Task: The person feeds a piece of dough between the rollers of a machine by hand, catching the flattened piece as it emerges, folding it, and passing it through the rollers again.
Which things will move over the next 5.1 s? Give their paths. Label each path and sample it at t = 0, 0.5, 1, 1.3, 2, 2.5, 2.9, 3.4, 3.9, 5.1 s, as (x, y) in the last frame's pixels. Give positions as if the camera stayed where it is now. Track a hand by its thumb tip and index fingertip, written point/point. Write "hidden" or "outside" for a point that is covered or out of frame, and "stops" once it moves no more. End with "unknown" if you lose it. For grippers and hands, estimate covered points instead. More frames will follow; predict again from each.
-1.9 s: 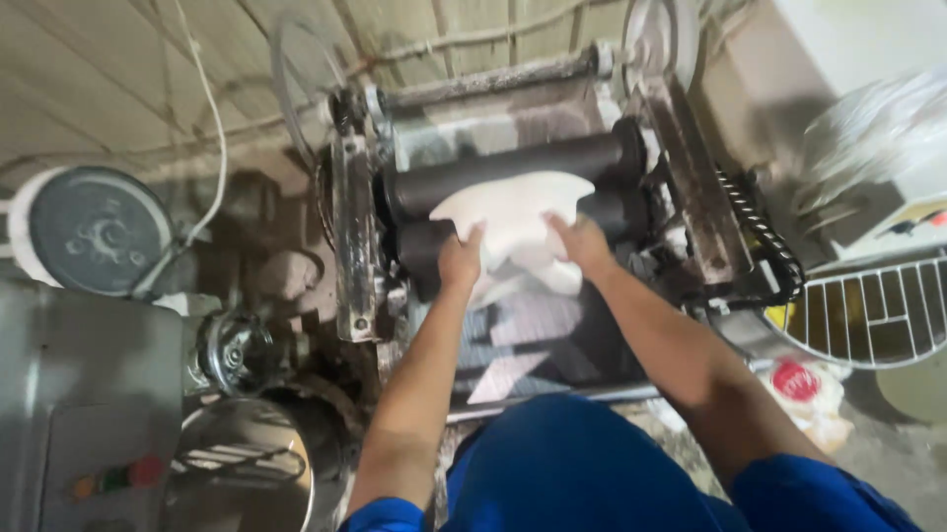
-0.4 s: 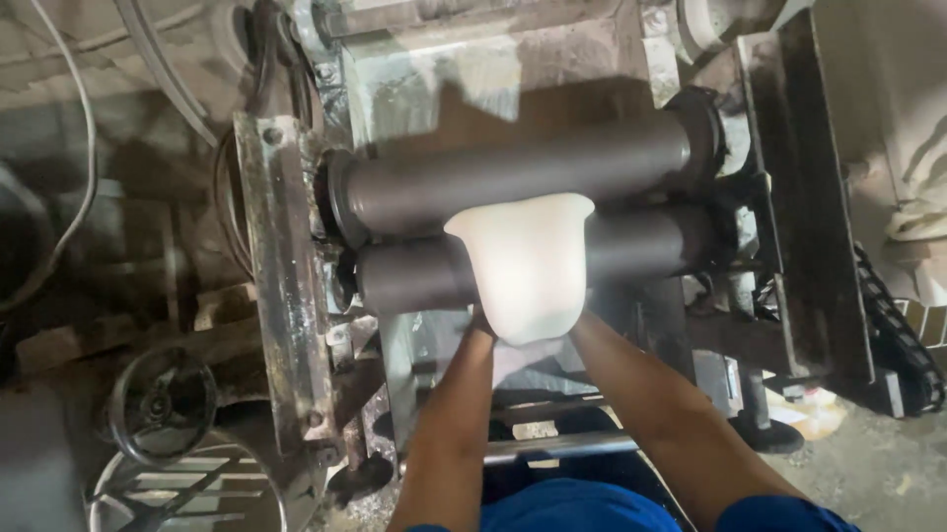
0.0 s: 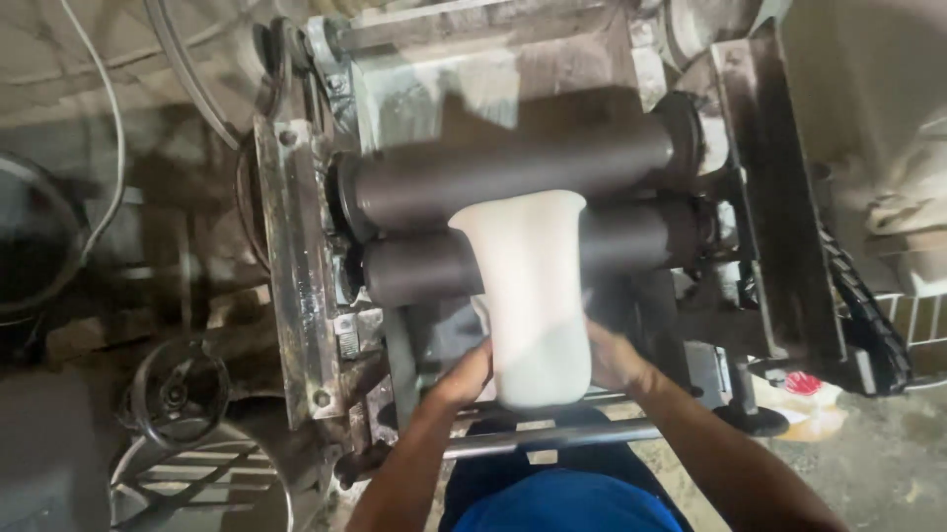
white piece of dough: (530, 296) (535, 210) (536, 272) (529, 216) (522, 232) (520, 236) (529, 214) (521, 213) (525, 238) (524, 267)
left hand: (499, 329)/(516, 326) (494, 270)/(507, 263) (478, 276)/(472, 264) (479, 251)/(477, 247) (500, 324)/(471, 283) (513, 300)/(497, 281) (505, 261)/(452, 247) (448, 354)/(462, 349) (471, 232)/(475, 213) (488, 297)/(510, 299)
right hand: (577, 313)/(550, 315) (549, 263)/(540, 265) (574, 261)/(553, 261) (557, 240)/(539, 243) (591, 321)/(602, 260) (571, 279)/(559, 261) (582, 264)/(604, 239) (623, 319)/(605, 321) (561, 220)/(559, 219) (567, 301)/(553, 292)

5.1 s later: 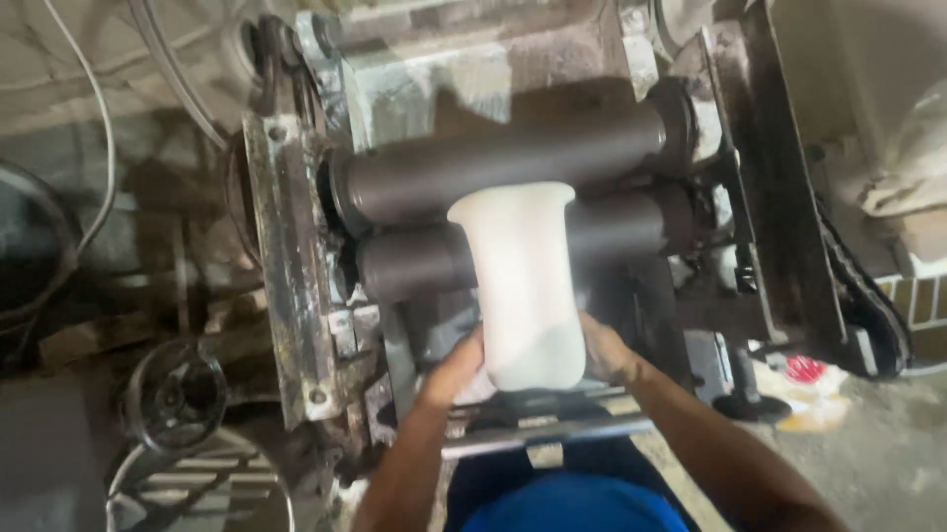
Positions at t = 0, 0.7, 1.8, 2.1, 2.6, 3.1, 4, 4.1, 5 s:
white piece of dough: (522, 285) (531, 297) (528, 271) (524, 239) (525, 238) (530, 233) (527, 267) (523, 269) (527, 295)
left hand: (487, 316)/(510, 317) (489, 368)/(511, 364) (487, 293)/(461, 254) (494, 354)/(443, 313) (518, 307)/(503, 280) (480, 264)/(438, 245) (512, 281)/(507, 263) (515, 277)/(511, 260) (488, 308)/(494, 300)
right hand: (566, 319)/(552, 310) (602, 354)/(564, 347) (590, 275)/(601, 243) (579, 339)/(601, 279) (566, 301)/(556, 274) (596, 249)/(598, 237) (535, 261)/(532, 264) (532, 260)/(529, 263) (572, 291)/(550, 289)

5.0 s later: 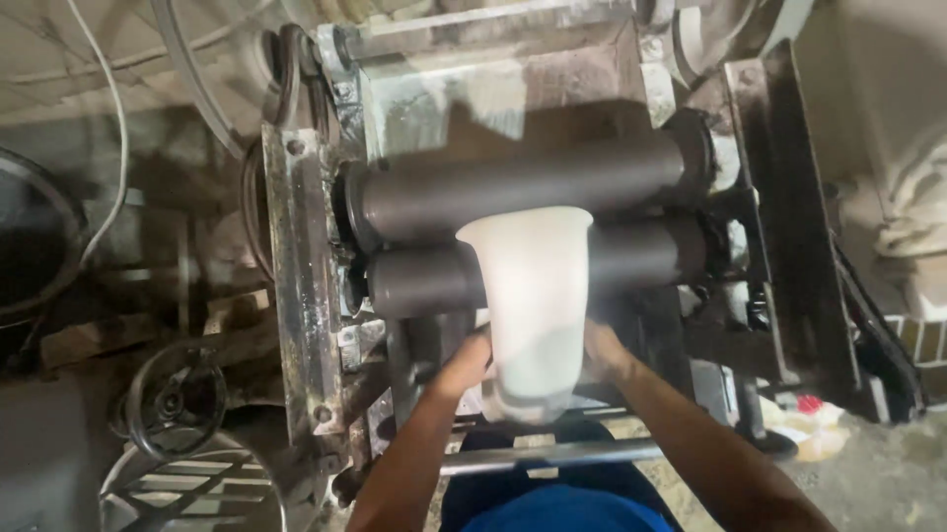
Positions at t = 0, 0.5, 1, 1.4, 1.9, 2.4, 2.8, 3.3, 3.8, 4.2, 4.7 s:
white piece of dough: (533, 307) (533, 278) (534, 286) (525, 239) (525, 254) (534, 237) (529, 263) (535, 262) (533, 308) (539, 246) (547, 297)
left hand: (495, 319)/(501, 310) (512, 322)/(517, 314) (503, 333)/(461, 296) (511, 336)/(499, 292) (499, 320)/(489, 301) (476, 374)/(461, 351) (474, 292)/(480, 278) (514, 263)/(513, 249) (503, 335)/(507, 324) (503, 267)/(515, 251) (524, 378)/(528, 361)
right hand: (579, 307)/(556, 303) (563, 295)/(547, 292) (613, 309)/(639, 270) (569, 326)/(564, 277) (589, 315)/(579, 300) (624, 331)/(617, 322) (577, 268)/(569, 268) (532, 265)/(524, 268) (575, 318)/(553, 317) (555, 273)/(549, 266) (609, 306)/(559, 315)

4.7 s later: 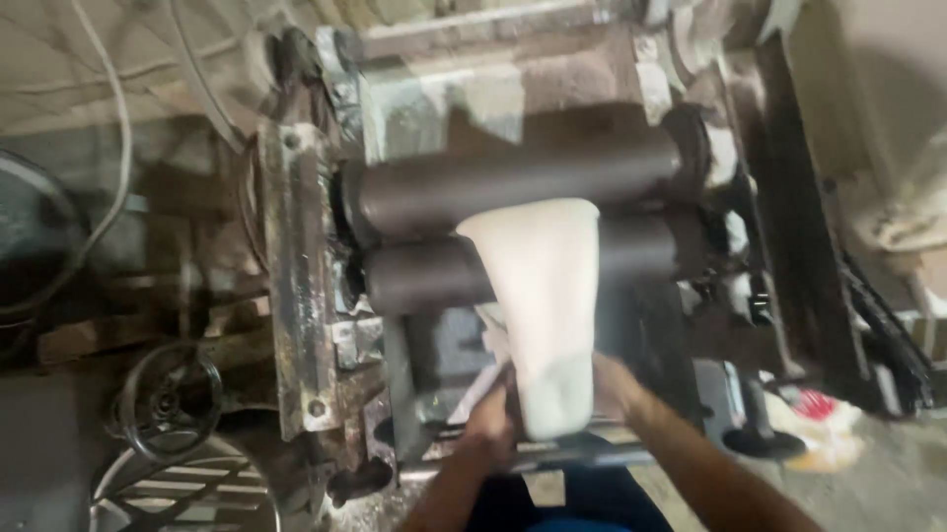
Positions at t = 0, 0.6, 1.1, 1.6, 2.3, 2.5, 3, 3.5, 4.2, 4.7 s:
white piece of dough: (542, 310) (545, 297) (522, 304) (517, 240) (534, 245) (534, 244) (528, 269) (526, 282) (526, 257) (532, 300)
left hand: (520, 395)/(524, 378) (499, 337)/(512, 329) (490, 396)/(443, 347) (505, 313)/(479, 280) (474, 267)/(442, 245) (462, 374)/(454, 355) (481, 279)/(481, 264) (509, 326)/(522, 324) (487, 295)/(500, 291) (478, 309)/(465, 300)
right hand: (605, 319)/(555, 329) (598, 332)/(563, 323) (589, 384)/(615, 326) (573, 301)/(570, 271) (617, 279)/(613, 259) (645, 334)/(636, 321) (551, 269)/(546, 268) (554, 321)/(534, 319) (541, 289)/(540, 282) (597, 290)/(566, 293)

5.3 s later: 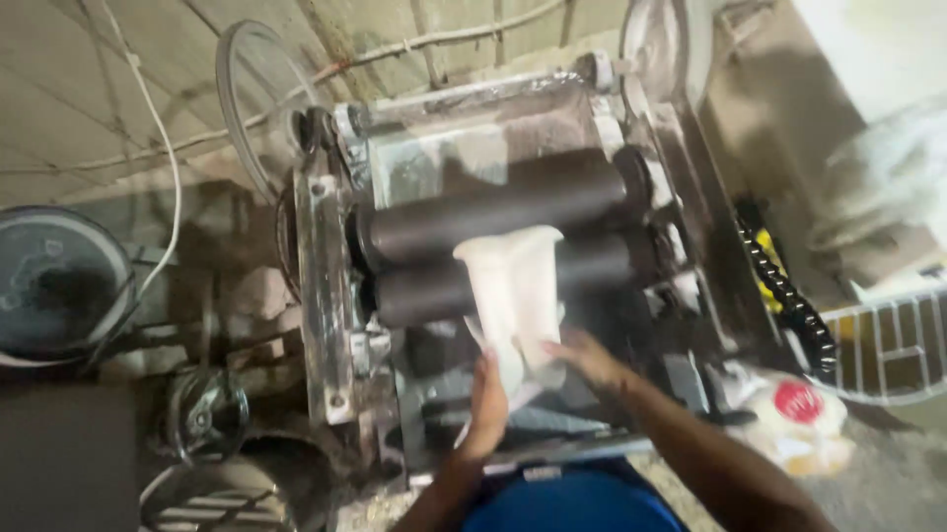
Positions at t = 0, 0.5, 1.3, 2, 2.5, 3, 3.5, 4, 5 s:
white piece of dough: (513, 303) (516, 271) (521, 283) (504, 286) (507, 315) (514, 326) (520, 271) (526, 310) (509, 295)
left hand: (488, 352)/(502, 343) (505, 364)/(454, 329) (496, 321)/(491, 315) (465, 348)/(461, 337) (500, 306)/(501, 297) (490, 354)/(504, 346) (493, 316)/(503, 310) (486, 345)/(501, 342) (470, 357)/(434, 334)
right hand: (552, 345)/(540, 338) (568, 335)/(572, 291) (550, 306)/(556, 291) (575, 317)/(569, 316) (524, 305)/(520, 307) (546, 340)/(532, 343) (551, 332)/(544, 331) (583, 320)/(550, 330) (575, 344)/(601, 309)

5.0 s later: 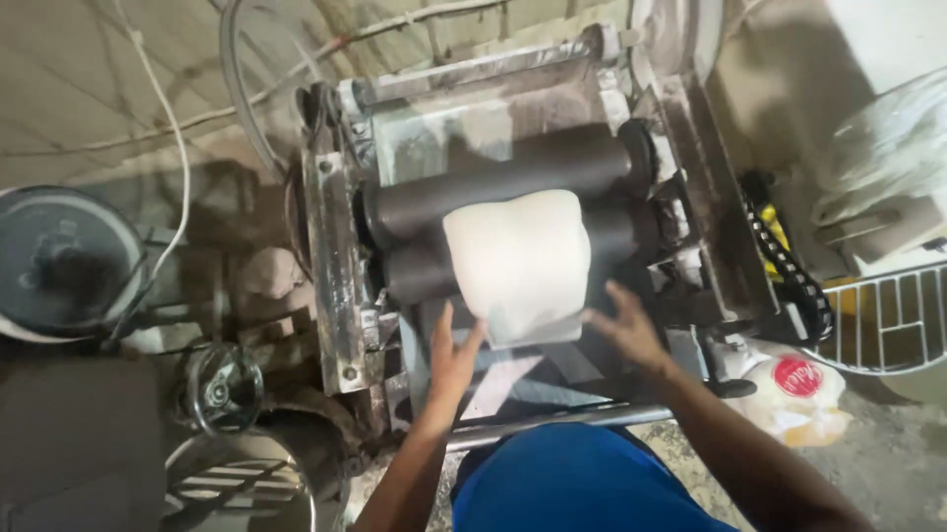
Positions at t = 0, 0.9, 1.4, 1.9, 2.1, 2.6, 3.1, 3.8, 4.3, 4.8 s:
white piece of dough: (519, 266) (524, 246) (523, 231) (528, 272) (529, 287) (528, 278) (527, 289) (535, 301) (537, 237) (529, 261)
left hand: (483, 325)/(448, 304) (515, 283)/(492, 271) (472, 325)/(466, 307) (482, 283)/(487, 276) (496, 274)/(503, 269) (501, 278)/(509, 275) (510, 318)/(518, 310) (507, 380)/(529, 383) (485, 273)/(494, 271) (501, 293)/(483, 265)
right hand: (583, 312)/(608, 278) (554, 282)/(561, 258) (602, 299)/(604, 294) (549, 263)/(545, 268) (532, 277)/(530, 282) (528, 280)/(523, 285) (556, 298)/(539, 303) (607, 343)/(564, 357) (563, 276)/(553, 281) (578, 267)/(581, 247)

